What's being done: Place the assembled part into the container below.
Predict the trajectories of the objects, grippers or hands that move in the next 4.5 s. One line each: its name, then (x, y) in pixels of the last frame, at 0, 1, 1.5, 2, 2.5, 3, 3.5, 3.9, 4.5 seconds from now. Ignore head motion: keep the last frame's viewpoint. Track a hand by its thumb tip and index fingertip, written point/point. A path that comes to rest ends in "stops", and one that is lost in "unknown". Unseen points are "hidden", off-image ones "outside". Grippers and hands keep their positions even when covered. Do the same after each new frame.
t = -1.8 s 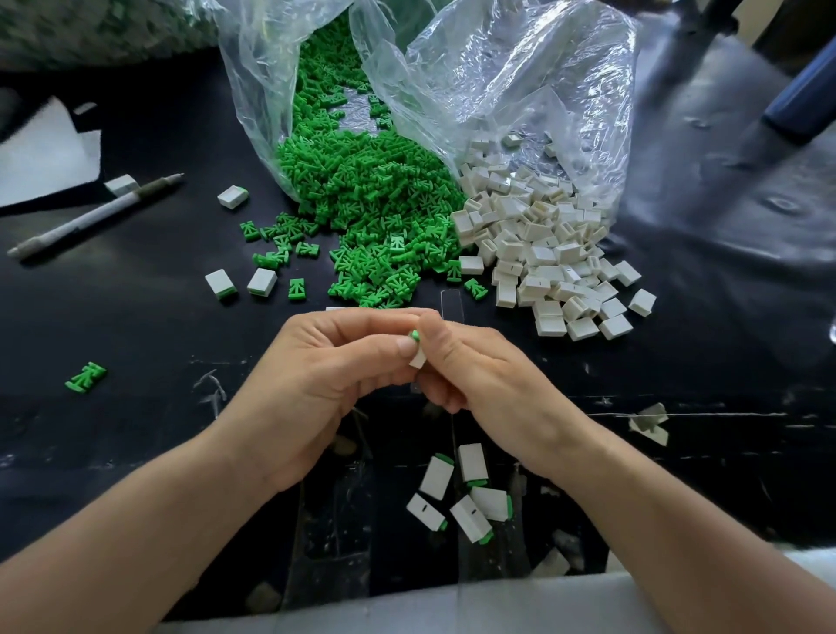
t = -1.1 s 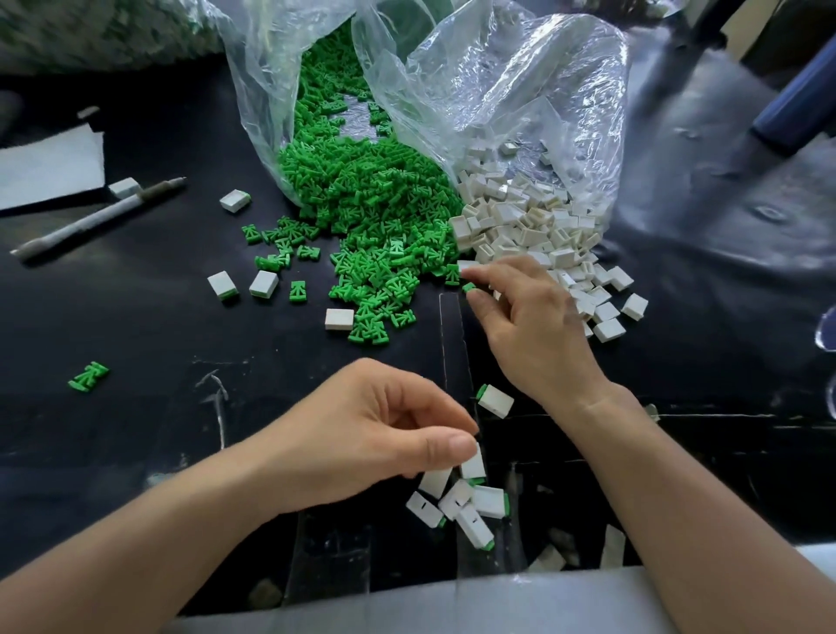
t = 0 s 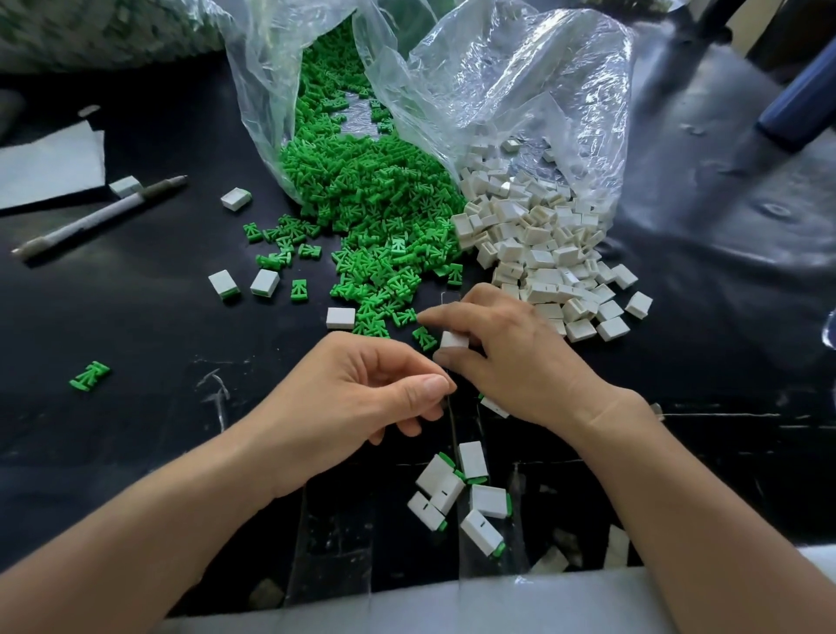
white plastic block: (455, 341) (405, 347) (407, 344) (409, 341) (411, 343) (408, 352) (410, 366) (412, 381) (414, 346)
green plastic clip: (425, 339) (425, 326) (440, 311) (444, 312) (426, 330) (424, 351) (425, 368) (422, 380) (434, 346)
left hand: (454, 385)/(470, 388) (403, 350)/(430, 333) (417, 374)/(429, 334) (420, 362)/(431, 343) (423, 362)/(432, 343) (427, 367)/(430, 356) (426, 378)/(432, 375) (422, 391)/(432, 391) (430, 369)/(439, 344)
right hand: (422, 344)/(409, 306) (399, 336)/(432, 320) (430, 318)/(429, 293) (438, 313)/(417, 297) (426, 329)/(417, 318) (421, 347)/(420, 342) (425, 360)/(430, 379) (447, 388)/(446, 394) (429, 295)/(378, 380)

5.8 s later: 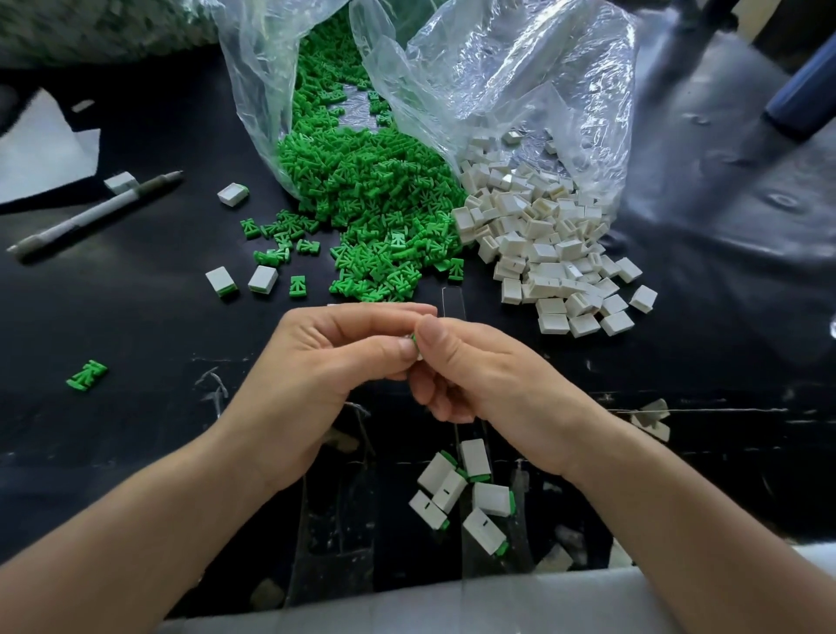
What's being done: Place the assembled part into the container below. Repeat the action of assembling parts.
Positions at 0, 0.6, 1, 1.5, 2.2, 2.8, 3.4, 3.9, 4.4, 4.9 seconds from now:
white plastic block: (409, 342) (410, 350) (410, 349) (426, 346) (461, 415) (484, 426) stops
green plastic clip: (414, 337) (421, 333) (425, 331) (431, 327) (470, 398) hidden hidden hidden hidden hidden
white plastic block: hidden hidden hidden hidden (508, 274) (528, 268) (417, 367) (420, 364) (415, 353) (406, 336)
green plastic clip: hidden hidden hidden hidden (404, 313) (404, 313) (404, 313) (424, 334) (442, 323) (443, 304)
left hand: (415, 354)/(445, 336) (427, 364)/(451, 347) (419, 368)/(450, 355) (429, 340)/(462, 326) (475, 421)/(481, 397) (451, 375)/(467, 359) (432, 372)/(441, 359) (428, 378)/(424, 362) (423, 366)/(443, 333) (411, 339)/(415, 327)
right hand: (420, 321)/(406, 383) (414, 328)/(398, 372) (419, 330)/(376, 349) (434, 296)/(404, 392) (497, 276)/(492, 262) (519, 271)/(511, 246) (429, 304)/(428, 319) (422, 329)/(427, 325) (436, 322)/(441, 314) (443, 301)/(440, 296)

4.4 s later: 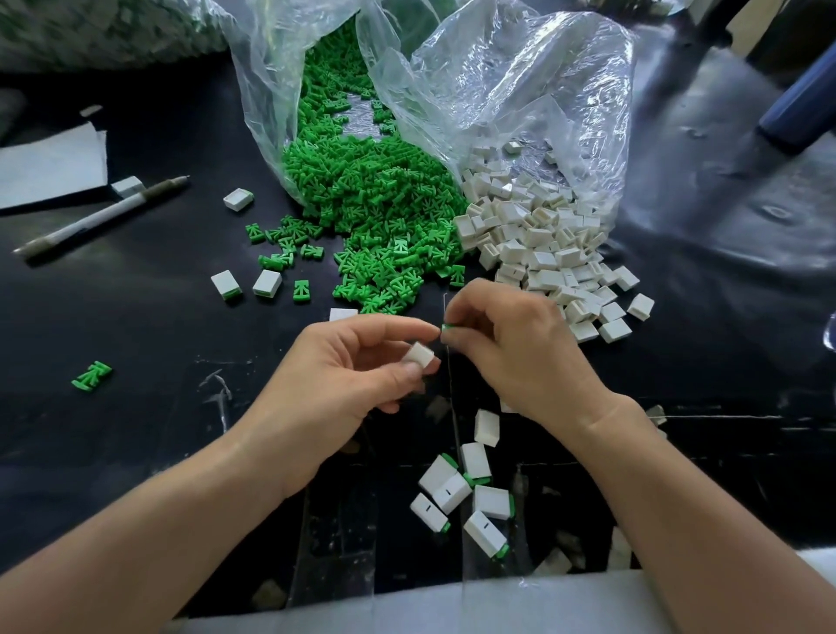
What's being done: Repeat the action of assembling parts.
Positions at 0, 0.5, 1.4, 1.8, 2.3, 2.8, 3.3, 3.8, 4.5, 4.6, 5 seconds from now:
white plastic block: (418, 357) (409, 340) (417, 349) (416, 357) (419, 352) (412, 345) (424, 351) (433, 341) hidden hidden hidden
green plastic clip: (444, 328) (447, 309) (434, 340) (431, 355) (435, 349) (426, 346) (437, 351) (455, 337) (437, 347) stops
left hand: (425, 370)/(445, 337) (414, 343)/(418, 331) (429, 359)/(424, 348) (425, 362)/(438, 374) (429, 362)/(439, 362) (424, 352)/(434, 354) (433, 359)/(446, 363) (437, 350)/(456, 343) (437, 371)/(457, 354) (441, 372)/(464, 360) (440, 367)/(464, 334)
right hand: (438, 327)/(442, 319) (445, 306)/(442, 301) (425, 342)/(430, 356) (426, 354)/(438, 375) (432, 344)/(433, 365) (422, 339)/(431, 370) (433, 334)/(446, 366) (447, 286)/(449, 359) (438, 310)/(383, 374) (435, 319)/(395, 381) (431, 324)/(377, 373)

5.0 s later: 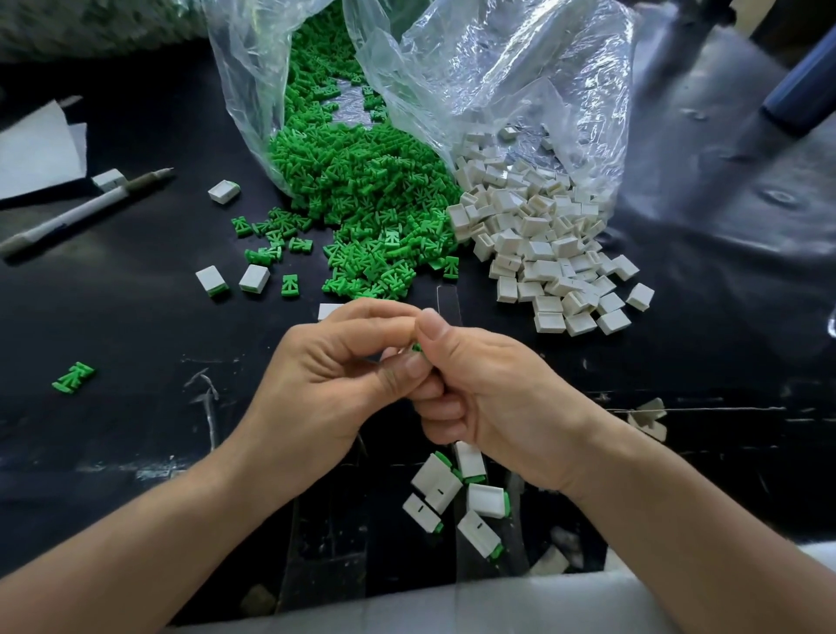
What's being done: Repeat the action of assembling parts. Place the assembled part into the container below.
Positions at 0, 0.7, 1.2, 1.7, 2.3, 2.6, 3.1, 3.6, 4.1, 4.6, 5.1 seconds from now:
white plastic block: hidden hidden hidden hidden hidden (419, 357) (410, 355) (401, 354) (412, 356) (415, 354) (448, 422)
green plastic clip: (417, 346) (420, 342) hidden hidden (414, 334) (419, 340) hidden hidden hidden (425, 335) (429, 418)
left hand: (430, 365)/(455, 329) (430, 365)/(451, 352) (433, 368)/(451, 339) (434, 369)/(453, 333) (434, 367)/(446, 325) (415, 351)/(441, 331) (420, 368)/(443, 346) (414, 363)/(441, 349) (407, 351)/(440, 338) (419, 349)/(438, 326) (452, 384)/(461, 387)
right hand: (419, 320)/(366, 371) (417, 298)/(391, 404) (421, 324)/(401, 383) (412, 327)/(359, 375) (411, 315)/(395, 366) (416, 322)/(404, 371) (410, 323)/(367, 360) (410, 322)/(359, 340) (410, 305)/(374, 355) (471, 262)/(467, 309) (498, 287)/(496, 263)

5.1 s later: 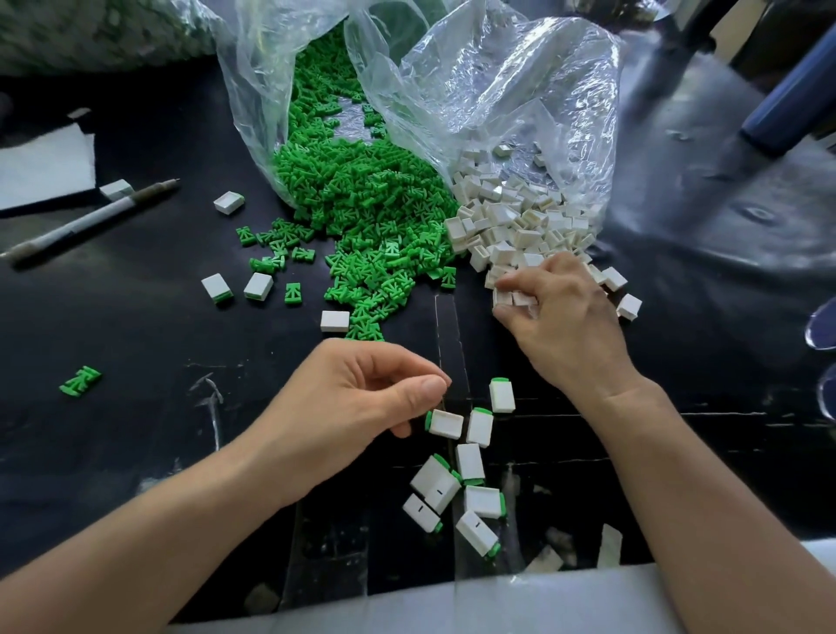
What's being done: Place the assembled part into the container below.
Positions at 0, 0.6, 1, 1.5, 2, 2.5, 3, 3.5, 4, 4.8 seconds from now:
white plastic block: (503, 299) (498, 308) (445, 316) (409, 338) (422, 352) (417, 355) (410, 350) (414, 354) (410, 354) (416, 371)
green plastic clip: hidden hidden hidden hidden hidden (442, 317) (438, 327) (430, 343) (431, 344) (426, 370)
left hand: (451, 387)/(460, 390) (435, 375)/(455, 367) (435, 375)/(438, 319) (421, 354)/(405, 350) (429, 372)/(417, 359) (421, 372)/(437, 357) (417, 366)/(427, 358) (423, 370)/(435, 345) (420, 365)/(428, 354) (420, 382)/(433, 392)
right hand: (493, 297)/(492, 273) (488, 307)/(486, 284) (436, 322)/(430, 308) (431, 302)/(427, 305) (426, 312)/(395, 261) (438, 318)/(439, 308) (435, 325)/(430, 313) (428, 341)/(422, 328) (430, 350)/(420, 330) (423, 361)/(440, 378)

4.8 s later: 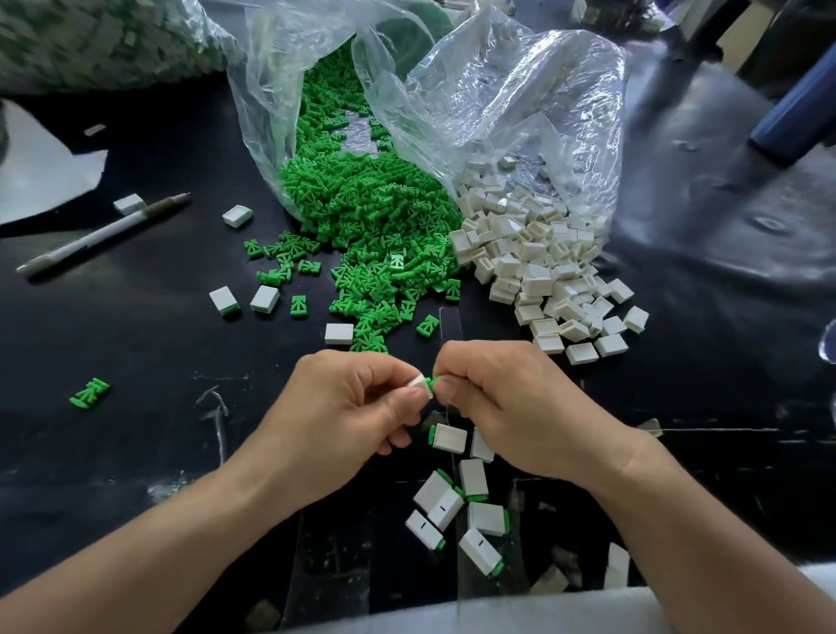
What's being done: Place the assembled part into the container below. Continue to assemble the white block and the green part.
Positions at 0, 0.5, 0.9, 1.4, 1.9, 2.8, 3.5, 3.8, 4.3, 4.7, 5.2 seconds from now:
white plastic block: (419, 387) (418, 368) (427, 361) (426, 370) (428, 373) (414, 367) (414, 362) (414, 359) (414, 355) (449, 474) (435, 449)
green plastic clip: (430, 384) (431, 367) (440, 357) (430, 363) (430, 361) hidden hidden hidden (416, 343) hidden hidden
left hand: (423, 396)/(437, 407) (432, 381)/(444, 386) (431, 378)/(443, 358) (433, 382)/(454, 367) (425, 374)/(445, 357) (424, 377)/(451, 366) (428, 383)/(449, 375) (424, 385)/(446, 375) (406, 356)/(436, 346) (477, 457)/(480, 439) (466, 425)/(473, 426)
right hand: (427, 375)/(443, 393) (426, 368)/(434, 389) (463, 312)/(412, 368) (423, 335)/(399, 392) (430, 336)/(402, 398) (422, 349)/(389, 409) (418, 348)/(420, 398) (417, 347)/(412, 397) (429, 318)/(431, 358) (511, 306)/(516, 283) (516, 310)/(519, 294)

